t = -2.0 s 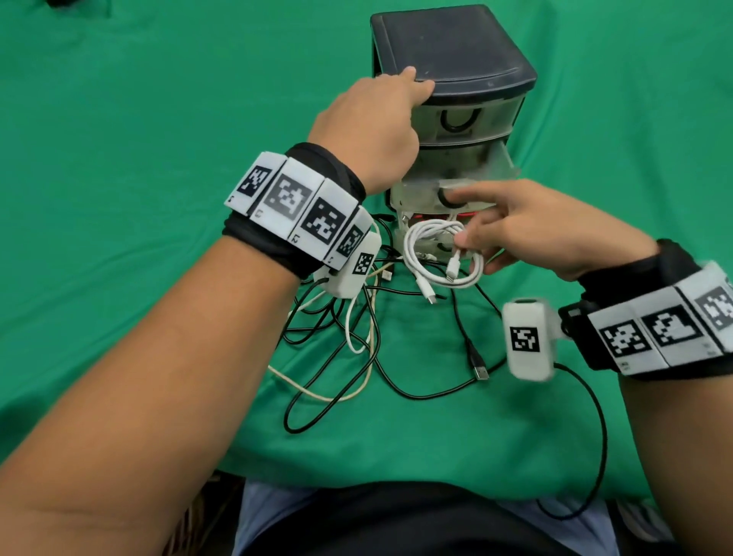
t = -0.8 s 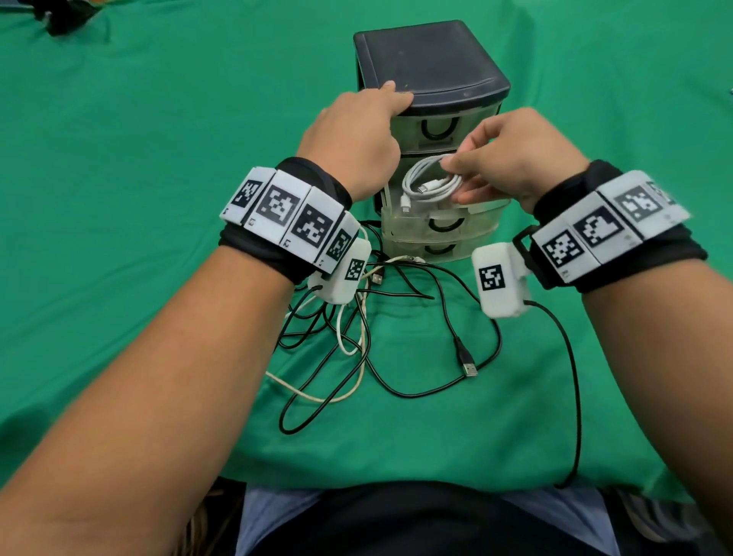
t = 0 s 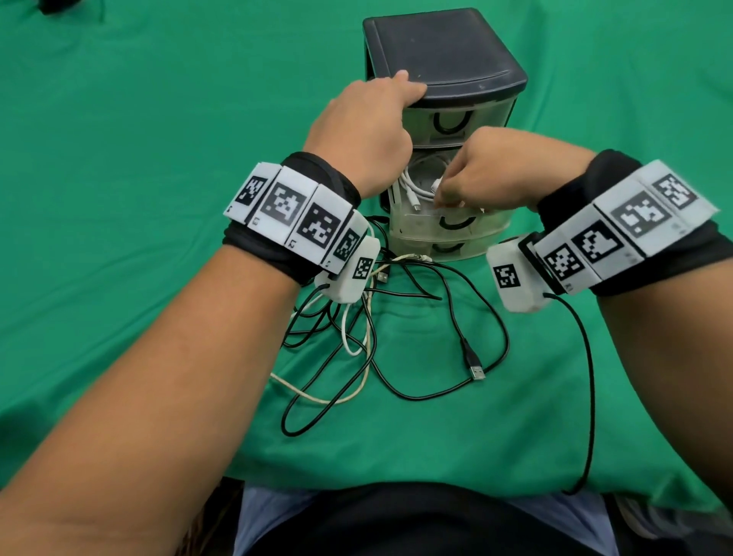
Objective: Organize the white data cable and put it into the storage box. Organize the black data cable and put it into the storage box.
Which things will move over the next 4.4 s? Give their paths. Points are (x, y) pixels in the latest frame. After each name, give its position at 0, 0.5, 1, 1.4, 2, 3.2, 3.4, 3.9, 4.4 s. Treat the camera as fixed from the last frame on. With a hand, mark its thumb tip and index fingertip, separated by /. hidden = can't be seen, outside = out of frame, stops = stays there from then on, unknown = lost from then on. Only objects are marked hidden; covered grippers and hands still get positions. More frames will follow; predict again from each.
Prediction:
coiled white data cable: (421, 178) hidden hidden hidden (421, 161) stops
black data cable: (391, 385) (391, 385) (391, 385) (391, 385) (391, 385) (380, 260) (368, 200) (385, 166) (405, 218)
tangle of white, beige and black cables: (340, 327) (340, 327) (340, 327) (340, 327) (347, 302) (360, 308) (357, 298) stops
left hand: (368, 128)/(421, 74) (368, 130)/(421, 76) (368, 128)/(421, 74) (360, 118)/(420, 80) (353, 280)/(338, 266) (362, 258)/(371, 256) (354, 211)/(372, 215) (340, 212)/(350, 214) (367, 217)/(390, 192)
right hand: (440, 186)/(442, 205) (426, 182)/(423, 189) (429, 190)/(423, 181) (404, 163)/(388, 148) (395, 249)/(382, 256) (383, 274)/(387, 252) (380, 244)/(374, 186) (529, 82)/(512, 144) (446, 189)/(407, 122)

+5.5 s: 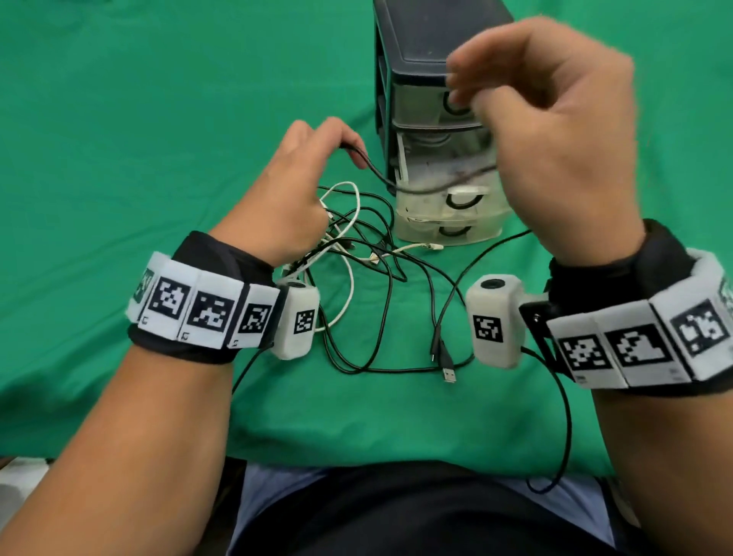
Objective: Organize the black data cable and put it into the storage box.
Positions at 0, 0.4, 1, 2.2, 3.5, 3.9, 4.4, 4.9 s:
black data cable: (407, 190) (366, 147) (393, 116) hidden (388, 220) (407, 256) (379, 149) (425, 94)
tangle of white, beige and black cables: (341, 238) (345, 239) (340, 226) hidden (355, 241) (365, 255) (354, 232) (349, 228)
left hand: (296, 201)/(362, 156) (331, 175)/(369, 139) (338, 178)/(325, 210) unknown
right hand: (486, 101)/(451, 71) (390, 145)/(391, 161) (578, 27)/(609, 54) unknown

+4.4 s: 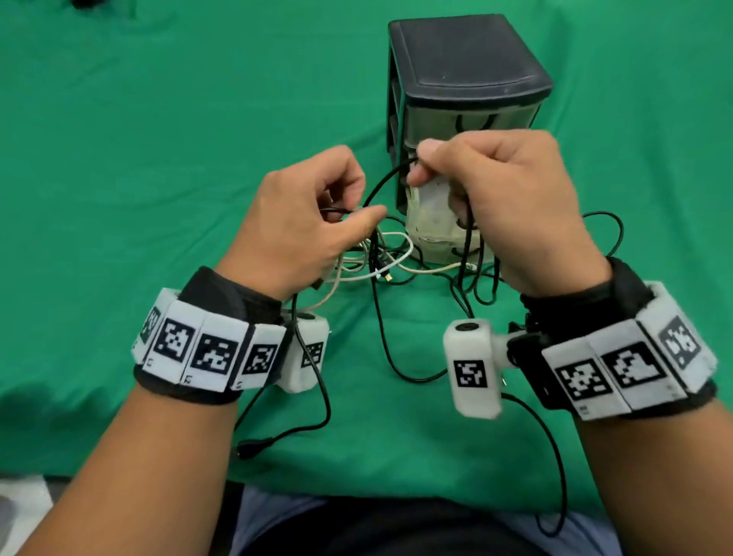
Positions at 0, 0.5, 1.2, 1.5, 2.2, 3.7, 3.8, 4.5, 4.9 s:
black data cable: (395, 172) (447, 120) (405, 204) (393, 191) (460, 143) (398, 167) (412, 135) (445, 115) (466, 103)
tangle of white, beige and black cables: (366, 252) (356, 249) (364, 260) (371, 262) (365, 248) (373, 279) (372, 272) (419, 291) (419, 291)
left hand: (385, 210)/(344, 208) (343, 227)/(317, 231) (354, 237)/(358, 241) (380, 216)/(384, 198) (385, 264)/(386, 219) (350, 206)/(371, 154) (353, 226)/(392, 200) unknown
right hand: (419, 142)/(411, 182) (559, 39)/(515, 81) (503, 157)/(460, 94) (364, 209)/(364, 190) (616, 34)/(628, 89) (354, 189)/(369, 209) (370, 159)/(379, 190) unknown

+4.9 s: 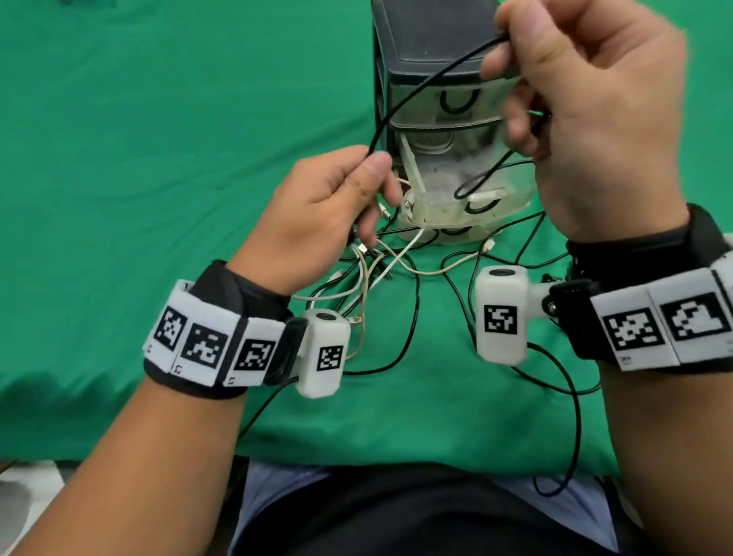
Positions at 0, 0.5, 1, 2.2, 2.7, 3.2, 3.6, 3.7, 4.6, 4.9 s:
black data cable: (441, 75) (426, 114) (446, 206) (360, 187) (438, 154) (397, 199) (390, 173) (381, 164) (358, 142) (422, 194)
left hand: (384, 154)/(396, 199) (395, 153)/(393, 207) (445, 157)/(421, 211) (347, 54)/(369, 86) (411, 128)/(388, 223) (422, 146)/(392, 228) (413, 109)/(394, 197) (402, 93)/(387, 184) (417, 140)/(403, 182) (438, 138)/(405, 234)
right hand: (521, 10)/(505, 29) (464, 135)/(416, 88) (449, 164)/(424, 138) (381, 217)/(371, 237) (423, 160)/(410, 171) (427, 158)/(407, 164) (416, 164)/(395, 187) (404, 181)/(389, 205) (390, 230)/(394, 253) (436, 168)/(431, 182)

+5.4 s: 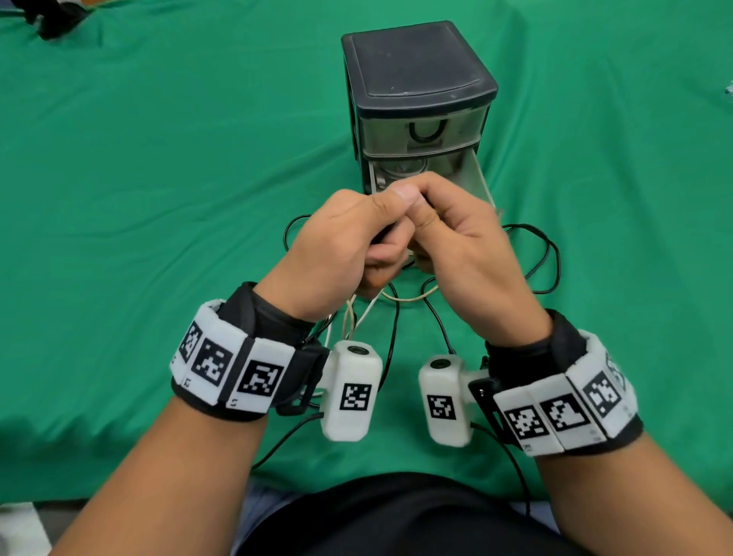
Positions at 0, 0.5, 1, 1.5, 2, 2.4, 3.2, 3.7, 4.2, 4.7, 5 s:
black data cable: (384, 233) (324, 156) (307, 141) (408, 206) (401, 245) (347, 193) (386, 238) (376, 237) (377, 239) (303, 152) (301, 140)
left hand: (406, 190)/(371, 257) (324, 105)/(327, 192) (363, 109)/(358, 168) (401, 173)/(379, 266) (432, 187)/(411, 279) (355, 136)/(368, 238) (406, 196)/(367, 263) (387, 188)/(355, 273) (406, 177)/(363, 278) (302, 92)/(326, 151) (357, 134)/(355, 162)
right hand: (399, 195)/(382, 214) (372, 224)/(363, 260) (349, 256)/(338, 283) (423, 184)/(423, 209) (416, 169)/(418, 240) (373, 235)/(385, 280) (394, 243)/(387, 257) (386, 223)/(393, 215) (398, 192)/(382, 189) (343, 247)/(337, 272) (367, 254)/(378, 285)

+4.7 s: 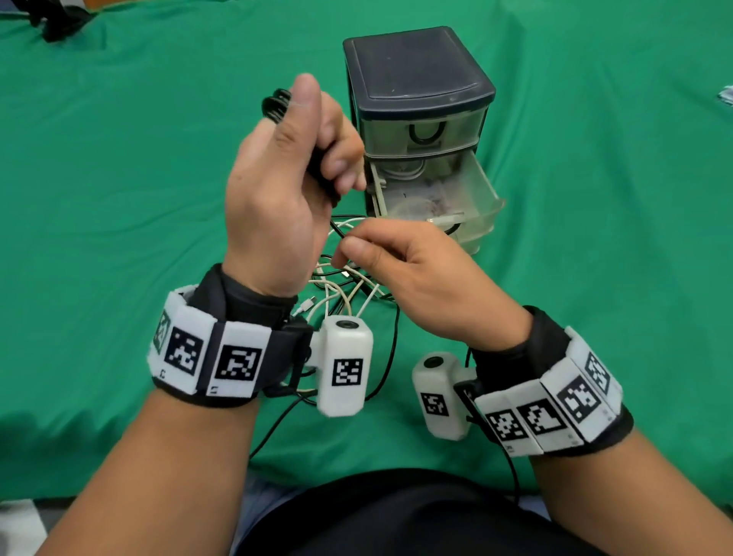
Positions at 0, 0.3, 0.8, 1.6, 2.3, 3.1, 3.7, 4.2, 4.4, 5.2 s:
black data cable: (307, 149) (305, 137) (387, 238) (294, 133) (387, 230) (294, 106) (393, 235) (386, 235) (380, 229) (400, 221)
left hand: (307, 91)/(330, 148) (360, 132)/(358, 159) (405, 175)/(374, 281) (279, 65)/(315, 130) (399, 187)/(364, 267) (335, 83)/(349, 124) (419, 192)/(371, 265) (436, 224)/(402, 297) (435, 234)/(400, 284) (387, 194)/(409, 189)
right hand: (344, 243)/(338, 267) (368, 249)/(379, 280) (426, 173)/(424, 181) (351, 235)/(350, 271) (419, 175)/(423, 188) (354, 226)/(348, 254) (373, 256)/(367, 249) (381, 252)/(362, 214) (391, 242)/(380, 225) (426, 173)/(432, 177)

